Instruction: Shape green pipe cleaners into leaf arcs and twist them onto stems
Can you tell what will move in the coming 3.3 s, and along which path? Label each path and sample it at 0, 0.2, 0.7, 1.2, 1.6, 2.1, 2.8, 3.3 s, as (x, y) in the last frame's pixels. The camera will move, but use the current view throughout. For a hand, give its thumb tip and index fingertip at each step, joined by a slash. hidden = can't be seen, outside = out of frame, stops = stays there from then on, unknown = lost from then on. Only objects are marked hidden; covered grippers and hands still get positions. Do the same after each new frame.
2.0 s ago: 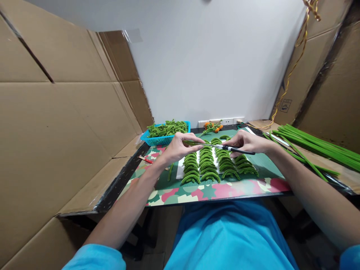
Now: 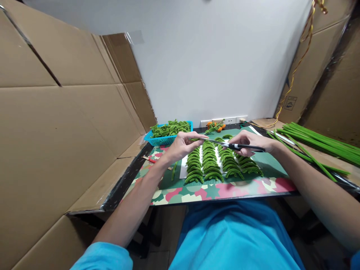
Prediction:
black and white scissors: (235, 146) (235, 145) (228, 147) (226, 148) (226, 149) (227, 148) (226, 149) (235, 137)
green pipe cleaner leaf: (198, 140) (197, 140) (199, 142) (201, 143) (202, 143) (201, 142) (199, 140) (191, 131)
left hand: (206, 142)/(209, 140) (207, 143)/(210, 141) (209, 146)/(211, 141) (210, 147)/(211, 144) (210, 147)/(211, 145) (209, 146)/(211, 142) (207, 144)/(207, 142) (199, 132)/(198, 131)
right hand: (240, 156)/(224, 153) (244, 154)/(225, 153) (241, 156)/(217, 153) (240, 157)/(216, 155) (228, 161)/(219, 158) (223, 161)/(218, 156) (226, 162)/(213, 148) (232, 145)/(226, 133)

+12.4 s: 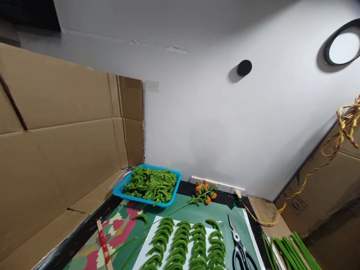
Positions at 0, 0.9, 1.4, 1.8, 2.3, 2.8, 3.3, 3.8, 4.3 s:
green pipe cleaner leaf: hidden hidden (207, 225) (200, 244) (203, 240) (200, 251) (201, 260) (199, 254) (203, 251)

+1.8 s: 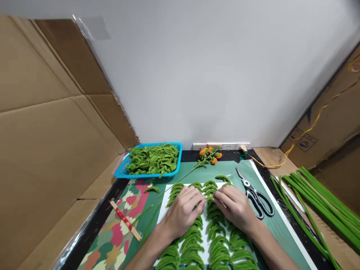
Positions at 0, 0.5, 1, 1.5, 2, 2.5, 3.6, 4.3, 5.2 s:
green pipe cleaner leaf: (209, 198) (211, 195) (209, 204) (212, 210) (208, 207) (212, 203) (207, 206) (207, 206) (204, 203)
left hand: (204, 199)/(204, 204) (204, 198)/(208, 201) (214, 217)/(216, 195) (214, 226)/(221, 203) (209, 204)/(213, 205) (211, 208)/(213, 202) (207, 201)/(208, 203) (210, 203)/(205, 205) (203, 195)/(206, 197)
right hand: (216, 195)/(214, 196) (218, 193)/(216, 194) (215, 209)/(208, 206) (218, 213)/(210, 210) (219, 208)/(209, 210) (220, 203)/(215, 204) (212, 214)/(206, 216) (213, 216)/(206, 218) (212, 210)/(207, 211)

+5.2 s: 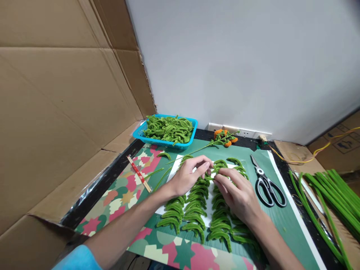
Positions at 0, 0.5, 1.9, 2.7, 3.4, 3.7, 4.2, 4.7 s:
left hand: (211, 164)/(213, 168) (217, 175)/(218, 170) (216, 169)/(208, 176) (214, 169)/(208, 174) (215, 171)/(208, 175) (215, 170)/(209, 175) (216, 168)/(211, 174) (219, 169)/(215, 169)
right hand: (218, 180)/(213, 180) (220, 180)/(216, 180) (222, 180)/(215, 181) (218, 175)/(213, 178) (219, 176)/(215, 179) (222, 179)/(219, 189) (220, 177)/(216, 183) (222, 178)/(216, 169)

